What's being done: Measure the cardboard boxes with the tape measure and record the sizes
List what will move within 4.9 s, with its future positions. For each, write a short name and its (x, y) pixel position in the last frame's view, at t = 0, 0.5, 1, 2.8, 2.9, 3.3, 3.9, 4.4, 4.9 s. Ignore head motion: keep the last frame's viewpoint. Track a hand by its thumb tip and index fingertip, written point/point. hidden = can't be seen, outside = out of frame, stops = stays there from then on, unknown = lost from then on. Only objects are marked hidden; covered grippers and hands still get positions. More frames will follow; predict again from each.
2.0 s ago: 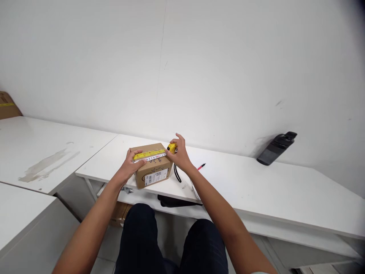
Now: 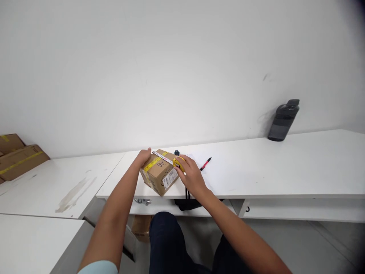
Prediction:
yellow tape measure: (179, 162) (179, 162) (179, 163) (188, 161) (185, 156) stops
left hand: (151, 148)/(151, 155) (155, 149)/(153, 156) (157, 152)/(154, 157) (143, 165)/(146, 167) unknown
right hand: (177, 167)/(174, 158) (178, 166)/(174, 156) (178, 165)/(176, 155) (182, 159)/(186, 153) (179, 156)/(183, 150) (178, 159)/(179, 151) stops

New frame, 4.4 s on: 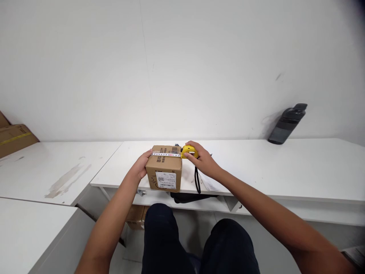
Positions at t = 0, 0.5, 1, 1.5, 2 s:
left hand: (154, 150)/(160, 151) (147, 145)/(160, 152) (151, 147)/(160, 152) (156, 149)/(155, 151) (157, 149)/(156, 150)

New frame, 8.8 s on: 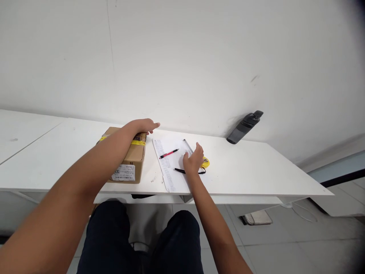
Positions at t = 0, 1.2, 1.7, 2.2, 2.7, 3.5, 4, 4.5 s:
small cardboard box with yellow tape and labels: (127, 158) (122, 162) (122, 161) (123, 163) (130, 160) (125, 163) (142, 154) hidden
yellow tape measure: (205, 162) (148, 130) (154, 136) (154, 141) (152, 157) (133, 167) (122, 160) (125, 157)
left hand: (152, 127)/(148, 135) (110, 127)/(107, 127) (118, 130)/(119, 131) (116, 129)/(115, 125) (115, 132)/(118, 127) (135, 133)/(136, 130) (138, 137)/(141, 130) unknown
right hand: (188, 153)/(195, 143) (148, 139)/(137, 138) (150, 143)/(158, 119) (155, 145)/(156, 136) (148, 154)/(149, 139) (127, 162)/(139, 143) (103, 169)/(135, 148) (116, 178)/(110, 169)

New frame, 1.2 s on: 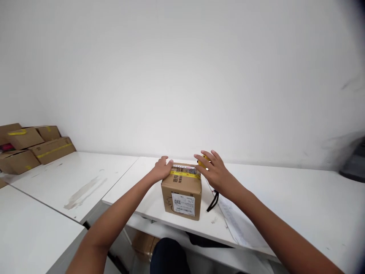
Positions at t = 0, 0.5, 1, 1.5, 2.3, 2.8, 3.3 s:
small cardboard box with yellow tape and labels: (182, 190) (182, 189) (183, 191) (189, 189) (185, 191) (199, 184) hidden
yellow tape measure: (203, 162) (209, 167) (211, 172) (212, 185) (196, 193) (188, 185) (188, 184)
left hand: (172, 160)/(169, 160) (177, 162)/(177, 163) (177, 161)/(175, 158) (176, 163)/(177, 159) (191, 164)/(191, 162) (193, 168)/(195, 161) unknown
right hand: (204, 169)/(194, 169) (206, 173)/(211, 151) (212, 176)/(211, 167) (206, 183)/(207, 170) (189, 189)/(196, 173) (173, 192)/(195, 177) (182, 201)/(175, 194)

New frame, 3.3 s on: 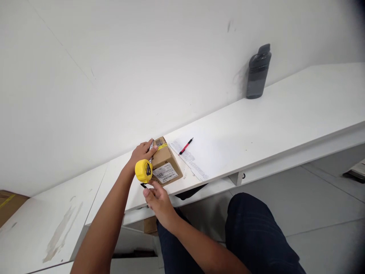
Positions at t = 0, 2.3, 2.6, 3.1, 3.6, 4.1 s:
yellow tape measure: (143, 171) (170, 178) (173, 167) (153, 153) stops
right hand: (145, 188)/(142, 183) (168, 185)/(165, 194) (168, 174)/(168, 159) (159, 157)/(150, 152) (148, 154)/(145, 143) (156, 157)/(148, 155)

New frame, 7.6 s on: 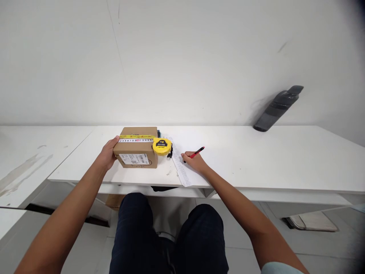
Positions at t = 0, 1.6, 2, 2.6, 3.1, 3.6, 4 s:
yellow tape measure: (162, 146) (162, 146) (162, 146) (162, 146) (162, 146) (158, 150) (131, 163)
red and black pen: (194, 154) (195, 153) (195, 152) (195, 152) (187, 152) stops
right hand: (181, 154)/(185, 162) (183, 154)/(188, 161) (183, 153)/(188, 161) (184, 154)/(189, 161) (192, 151)/(190, 142) (164, 153)/(157, 144) (129, 165)/(135, 159)

